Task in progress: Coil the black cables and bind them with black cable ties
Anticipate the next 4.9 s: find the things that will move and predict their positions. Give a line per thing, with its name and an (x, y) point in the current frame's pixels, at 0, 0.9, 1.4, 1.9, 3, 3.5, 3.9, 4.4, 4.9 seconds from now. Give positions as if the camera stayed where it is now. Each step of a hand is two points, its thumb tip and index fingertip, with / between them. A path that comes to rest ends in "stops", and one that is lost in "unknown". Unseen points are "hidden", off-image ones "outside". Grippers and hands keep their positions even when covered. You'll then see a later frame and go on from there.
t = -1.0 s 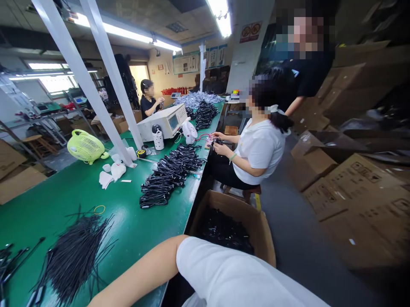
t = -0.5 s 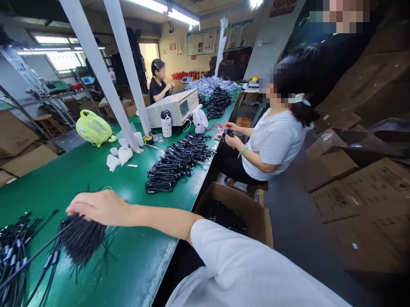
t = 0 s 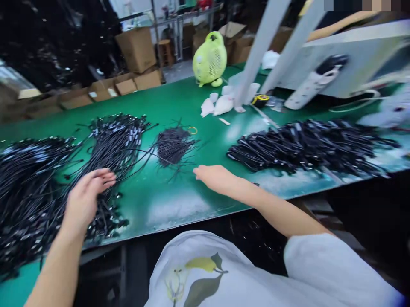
black cable: (151, 153) (173, 186) (175, 189) (177, 192) (188, 194) (187, 185) (185, 195) (182, 211) (166, 202)
left hand: (103, 175)/(112, 169) (171, 196)/(175, 190) (212, 170)/(211, 165) (177, 178)/(186, 185) (188, 200)/(194, 208) (190, 186)/(183, 196) (193, 203)/(187, 209) (184, 213)/(182, 224) (166, 199)/(168, 205)
right hand: (196, 177)/(196, 179) (180, 201)/(184, 205) unknown

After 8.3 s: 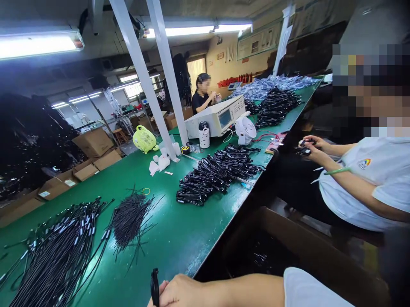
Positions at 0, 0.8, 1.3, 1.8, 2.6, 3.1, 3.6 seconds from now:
black cable: (155, 288) (177, 272) (161, 267) (166, 268) (148, 291) (145, 285) (147, 278)
right hand: outside (185, 295)/(182, 296) (178, 264)/(169, 264) (164, 264)/(156, 252) (156, 286)/(155, 280) (147, 292)/(152, 287) (151, 281)/(145, 268)

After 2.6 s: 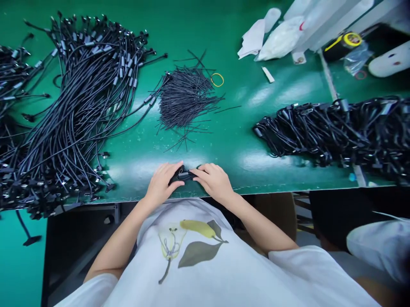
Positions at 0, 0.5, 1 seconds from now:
left hand: (184, 182)/(183, 163) (193, 181)/(192, 165) unknown
right hand: (194, 178)/(191, 170) (187, 179)/(187, 173) (194, 175)/(191, 162)

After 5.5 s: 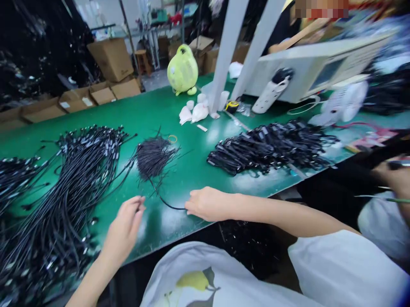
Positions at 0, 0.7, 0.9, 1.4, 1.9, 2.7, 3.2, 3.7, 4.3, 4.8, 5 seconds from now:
black cable: (163, 201) (128, 193) (153, 207) (147, 204) (157, 219) (162, 222) (139, 199) (139, 202) (179, 212) (181, 209) (182, 207)
left hand: (142, 215)/(145, 207) (110, 201)/(120, 196) (153, 215)/(162, 216) (137, 207)/(150, 213) (151, 216)/(157, 229) (165, 215)/(172, 225) (136, 196)/(145, 201) (136, 197)/(144, 203) (181, 208)/(182, 218) unknown
right hand: (190, 210)/(195, 209) (179, 213)/(185, 215) (154, 216)/(165, 215) (152, 188)/(156, 197) (142, 192)/(149, 192) (146, 186)/(149, 198) (147, 219)/(145, 211) (153, 209)/(153, 211) (169, 188)/(168, 182) (172, 191)/(179, 188) (181, 203)/(180, 198)

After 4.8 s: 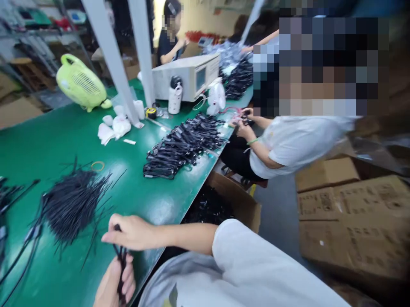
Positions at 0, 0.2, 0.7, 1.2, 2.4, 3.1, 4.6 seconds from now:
black cable: (121, 260) (121, 258) outside (118, 305) (106, 254) (110, 263) (99, 255)
right hand: (101, 245)/(112, 233) (115, 256)/(114, 249) (115, 301)/(124, 298) outside/(126, 296) (115, 252)/(114, 250) (104, 297)/(110, 285) (102, 255)/(103, 262)

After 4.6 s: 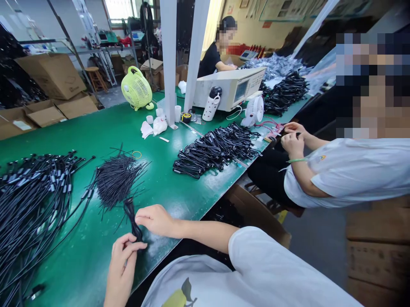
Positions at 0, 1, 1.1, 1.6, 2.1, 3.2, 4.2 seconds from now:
black cable: (133, 222) (141, 237) (140, 236) (142, 262) hidden (128, 266) (122, 241)
left hand: (136, 247)/(140, 244) (136, 245)/(145, 234) (131, 244)/(136, 243) (123, 226)/(125, 226) (147, 303)/(149, 300) (128, 266)/(129, 258) (127, 240)/(130, 233)
right hand: (136, 222)/(136, 229) (133, 247)/(142, 249) (137, 246)/(145, 249) (127, 225)/(125, 227) (150, 284)/(150, 296) (138, 286)/(137, 266) (135, 234)/(134, 230)

